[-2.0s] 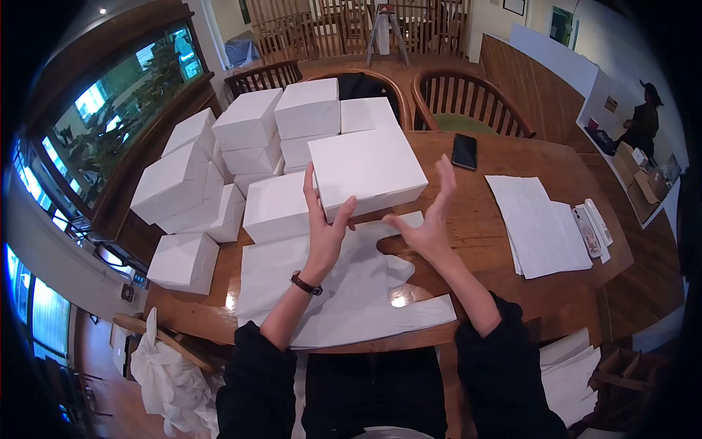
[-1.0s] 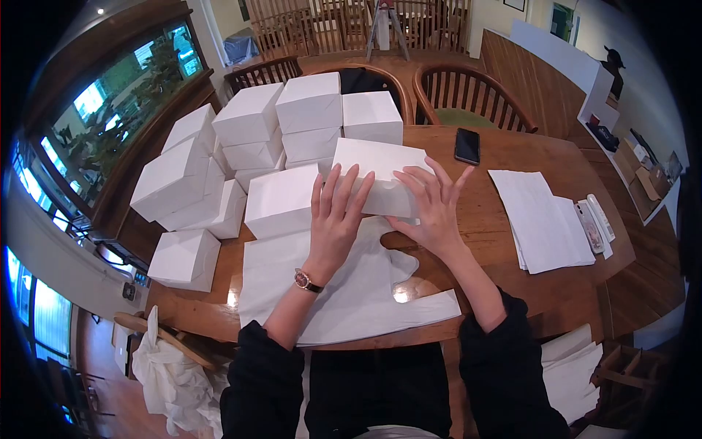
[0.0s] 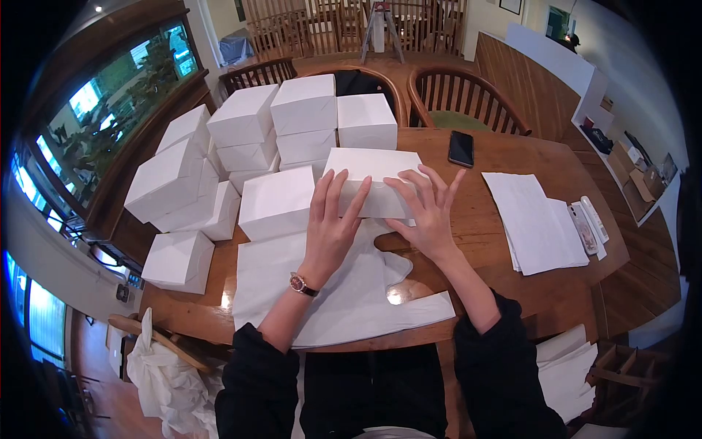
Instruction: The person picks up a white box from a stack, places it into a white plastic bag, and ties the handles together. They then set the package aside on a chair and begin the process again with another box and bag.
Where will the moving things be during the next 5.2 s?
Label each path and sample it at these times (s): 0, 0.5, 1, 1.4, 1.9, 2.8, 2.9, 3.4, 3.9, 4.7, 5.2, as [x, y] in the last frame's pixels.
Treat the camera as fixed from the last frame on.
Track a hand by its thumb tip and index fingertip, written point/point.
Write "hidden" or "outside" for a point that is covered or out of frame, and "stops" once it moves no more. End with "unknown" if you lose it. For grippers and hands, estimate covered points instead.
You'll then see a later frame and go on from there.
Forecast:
white cardboard box: [371, 182] [372, 183] [372, 185] [373, 188] [374, 193] [379, 199] [379, 200] [383, 208] [393, 180] [373, 204] [371, 193]
left hand: [351, 218]/[371, 181] [351, 219]/[373, 182] [347, 218]/[365, 178] [349, 219]/[349, 171] [358, 218]/[322, 169] [368, 232]/[314, 186] [367, 233]/[314, 186] [336, 242]/[317, 189] [363, 223]/[316, 173] [383, 237]/[358, 186] [381, 235]/[363, 189]
right hand: [387, 221]/[388, 181] [388, 221]/[389, 180] [389, 220]/[395, 180] [387, 216]/[421, 177] [391, 211]/[430, 172] [395, 222]/[416, 178] [403, 224]/[418, 177] [422, 232]/[424, 181] [397, 214]/[445, 168] [387, 220]/[403, 176] [390, 222]/[392, 183]

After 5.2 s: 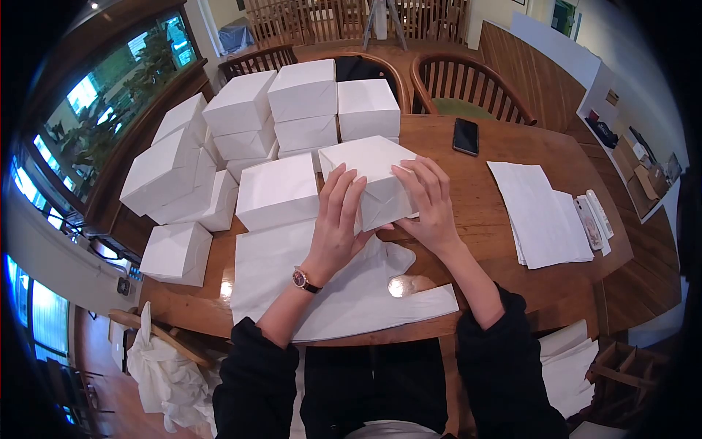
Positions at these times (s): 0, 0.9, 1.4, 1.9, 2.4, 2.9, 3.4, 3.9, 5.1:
white cardboard box: [373, 181] [378, 168] [377, 167] [378, 166] [378, 166] [387, 157] [368, 171] [465, 227] [505, 247]
left hand: [384, 225]/[364, 177] [361, 214]/[378, 191] [364, 217]/[385, 198] [373, 219]/[398, 204] [372, 218]/[399, 203] [385, 210]/[421, 194] [383, 243]/[423, 232] [416, 317]/[430, 287] [395, 304]/[385, 294]
right hand: [393, 211]/[395, 171] [394, 212]/[393, 183] [395, 212]/[390, 189] [396, 211]/[389, 190] [396, 210]/[388, 191] [404, 202]/[413, 175] [456, 175]/[445, 157] [499, 258]/[501, 232] [539, 290]/[523, 268]

